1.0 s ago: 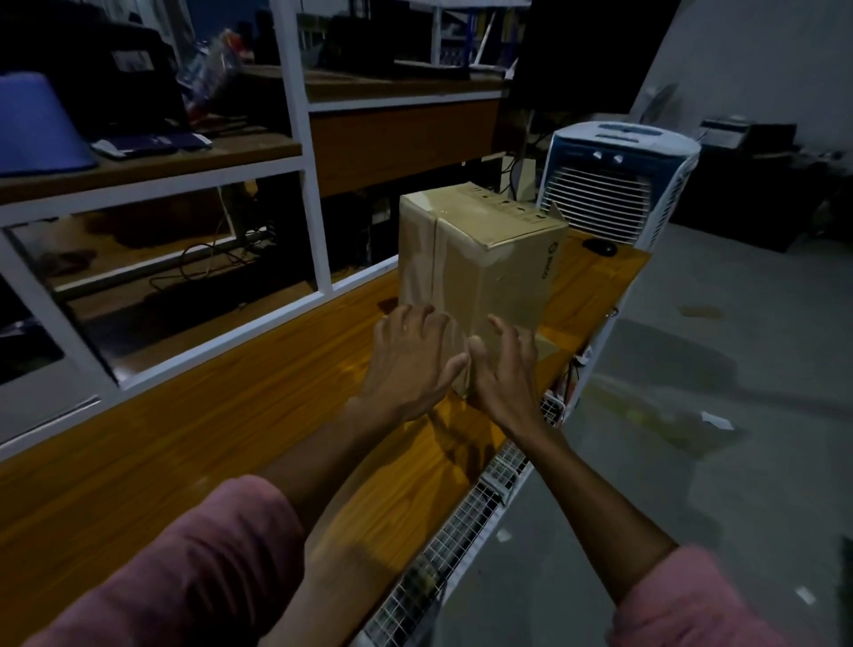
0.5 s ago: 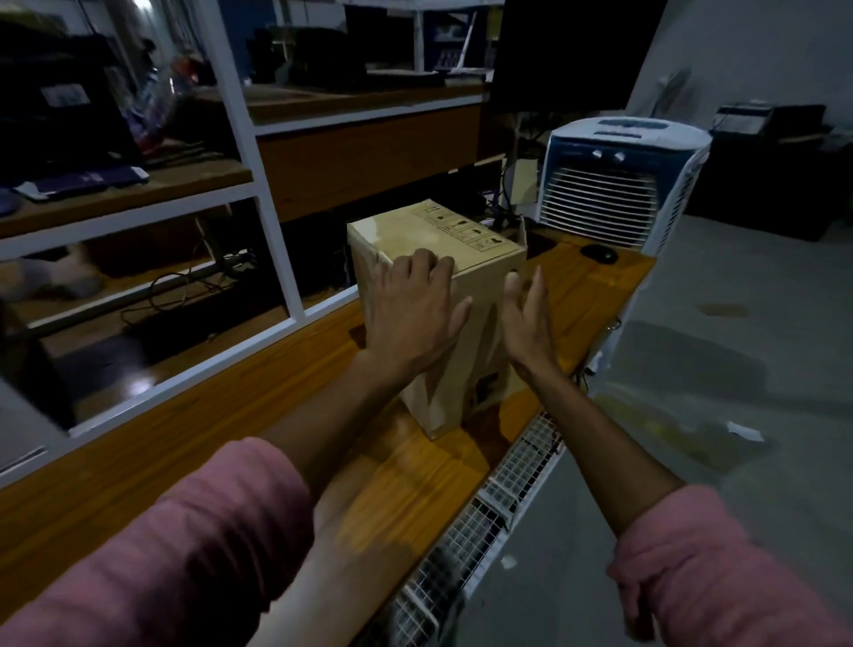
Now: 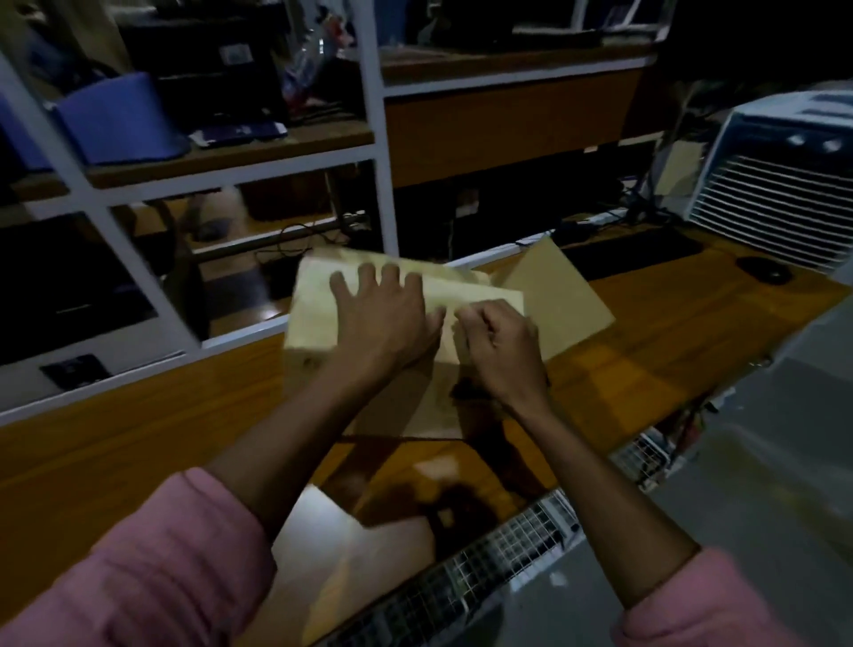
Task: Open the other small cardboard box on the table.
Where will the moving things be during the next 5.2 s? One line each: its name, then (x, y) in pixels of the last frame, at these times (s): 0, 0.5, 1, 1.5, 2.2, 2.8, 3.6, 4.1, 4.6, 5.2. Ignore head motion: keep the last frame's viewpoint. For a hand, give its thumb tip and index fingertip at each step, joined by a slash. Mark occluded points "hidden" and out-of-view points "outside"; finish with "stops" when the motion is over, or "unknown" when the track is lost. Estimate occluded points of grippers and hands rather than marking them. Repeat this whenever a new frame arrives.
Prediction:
small brown cardboard box: (413, 340) (353, 366) (288, 416) (130, 525) outside outside outside outside outside outside
left hand: (440, 303)/(409, 282) (373, 367)/(355, 344) (296, 401)/(286, 405) (18, 508)/outside outside outside outside outside outside outside
right hand: (470, 308)/(470, 331) (510, 325)/(497, 357) (381, 339)/(380, 354) (194, 447)/(222, 394) outside outside outside outside outside outside

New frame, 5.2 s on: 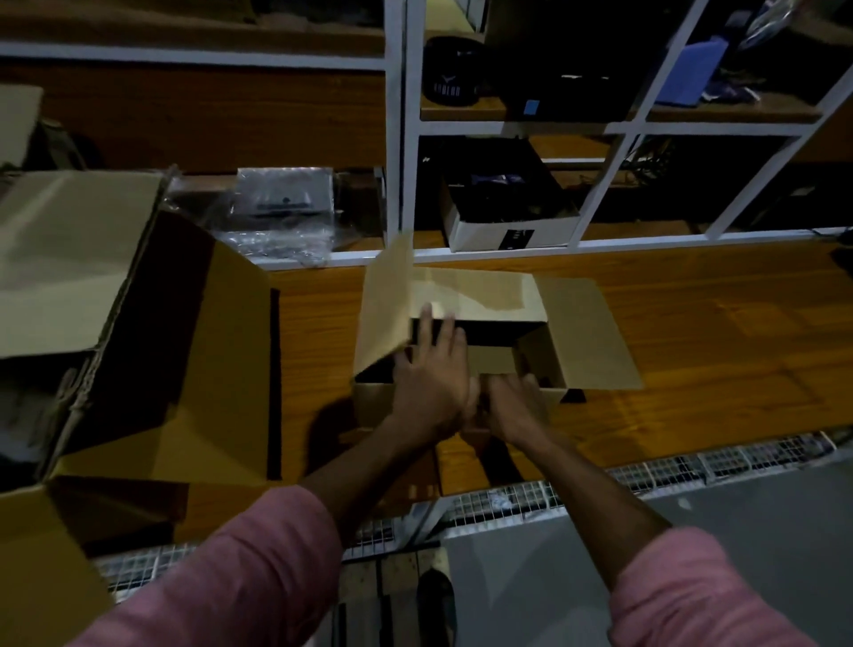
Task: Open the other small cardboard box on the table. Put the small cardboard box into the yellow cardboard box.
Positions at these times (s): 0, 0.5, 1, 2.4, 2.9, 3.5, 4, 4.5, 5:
small brown cardboard box: (464, 350) (460, 369) (462, 345) (453, 367) (470, 342) (451, 105) outside outside outside
left hand: (474, 369)/(454, 327) (370, 367)/(361, 341) (384, 363)/(359, 314) (422, 482)/(384, 381) (418, 445)/(398, 348) (334, 288)/(286, 84) unknown
right hand: (471, 403)/(473, 403) (467, 377)/(475, 409) (435, 297)/(445, 260) (493, 458)/(551, 393) (503, 444)/(556, 362) (512, 311)/(636, 148) outside outside outside

